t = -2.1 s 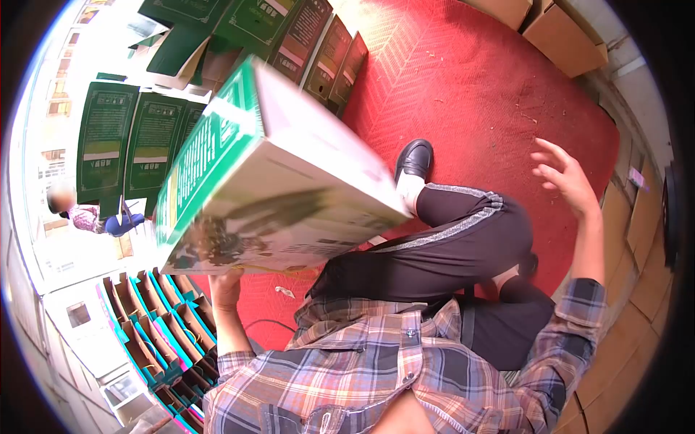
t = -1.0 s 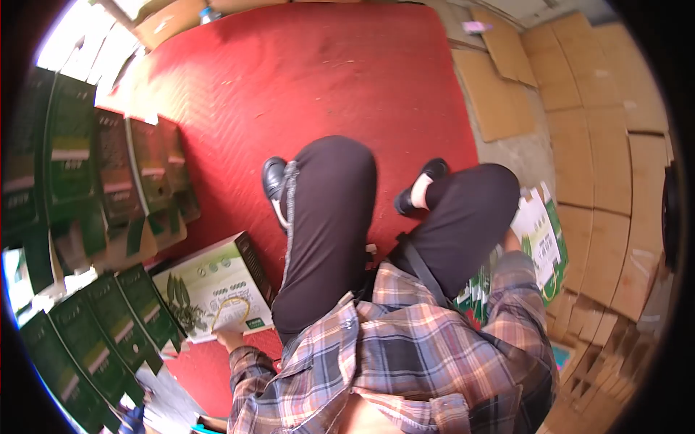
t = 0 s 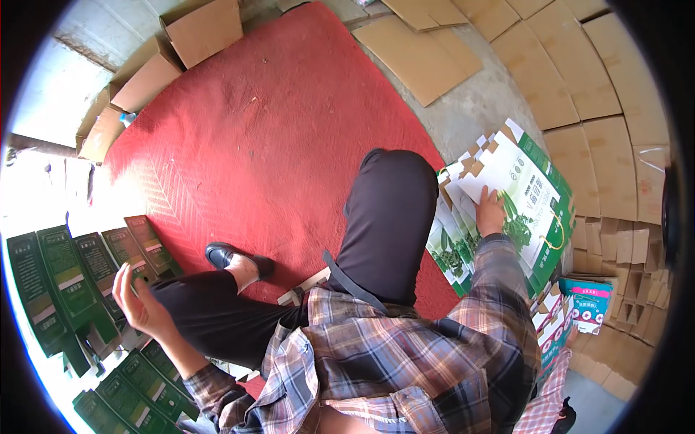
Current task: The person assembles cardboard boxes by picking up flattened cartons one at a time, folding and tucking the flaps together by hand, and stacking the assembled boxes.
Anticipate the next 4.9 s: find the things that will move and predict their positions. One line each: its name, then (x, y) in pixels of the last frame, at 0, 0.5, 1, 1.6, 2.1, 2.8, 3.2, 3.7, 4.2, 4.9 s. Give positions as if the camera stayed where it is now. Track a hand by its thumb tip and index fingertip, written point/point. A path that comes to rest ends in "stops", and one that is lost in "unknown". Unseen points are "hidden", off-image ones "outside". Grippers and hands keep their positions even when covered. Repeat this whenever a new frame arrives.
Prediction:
green and white carton with yellow rope handles: (519, 201) (513, 208) (516, 204) (427, 82) (198, 172) (539, 207) (543, 191) (230, 14) (187, 196) (208, 201)
green and white flattened carton: hidden hidden hidden (437, 59) (202, 140) (531, 217) (498, 197) stops
left hand: (135, 277)/(126, 264) (166, 242)/(165, 231) (170, 244)/(169, 233) (168, 226)/(164, 210) (127, 226)/(114, 208) (220, 210)/(222, 199) (219, 212)/(219, 201) (165, 201)/(131, 172) (141, 235)/(133, 222) (163, 240)/(160, 227)
right hand: (478, 201)/(486, 182) (473, 228)/(476, 219) (470, 208)/(477, 192) (562, 95)/(562, 81) (368, 34)/(363, 27) (494, 225)/(493, 214) (538, 171)/(539, 173) unknown

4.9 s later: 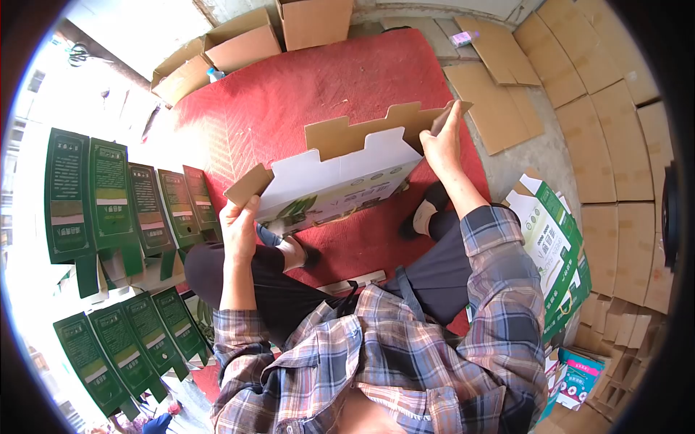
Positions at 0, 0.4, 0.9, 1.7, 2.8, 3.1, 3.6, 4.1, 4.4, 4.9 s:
green and white carton with yellow rope handles: (342, 174) (323, 154) (324, 158) (323, 169) (324, 168) (324, 169) (329, 182) (322, 146) (333, 162) (338, 178)
left hand: (254, 195)/(254, 182) (219, 184)/(211, 173) (246, 138)/(212, 111) (286, 206)/(273, 178) (302, 200)/(292, 174) (301, 202)/(295, 182) (226, 169)/(236, 169) (211, 176)/(233, 168) (245, 178)/(262, 178) (267, 192)/(256, 178)
right hand: (428, 127)/(460, 98) (442, 134)/(438, 91) (433, 149)/(426, 111) (403, 158)/(392, 141) (381, 176)/(373, 150) (382, 179)/(374, 160) (401, 145)/(401, 150) (427, 117)/(416, 124) (412, 156)/(410, 156) (407, 161)/(404, 157)

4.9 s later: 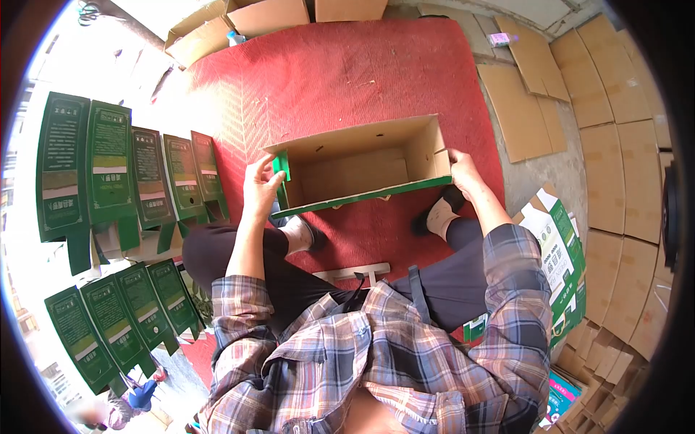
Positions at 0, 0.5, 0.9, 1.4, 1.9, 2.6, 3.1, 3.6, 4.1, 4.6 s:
green and white carton with yellow rope handles: (361, 166) (358, 165) (351, 165) (351, 166) (353, 165) (352, 165) (352, 166) (352, 166) (354, 172) (354, 182)
left hand: (281, 171)/(270, 154) (302, 183)/(290, 157) (304, 189)/(290, 161) (301, 212)/(292, 177) (301, 173)/(292, 161) (317, 203)/(312, 167) (321, 203)/(316, 161) (333, 201)/(327, 157) (395, 191)/(395, 159) (396, 196)/(394, 167)
right hand: (436, 159)/(432, 154) (431, 164)/(432, 138) (421, 165)/(420, 144) (421, 162)/(420, 147) (413, 155)/(420, 136) (417, 180)/(407, 149) (420, 174)/(408, 150) (410, 189)/(399, 151) (415, 148)/(409, 137) (402, 151)/(403, 148)

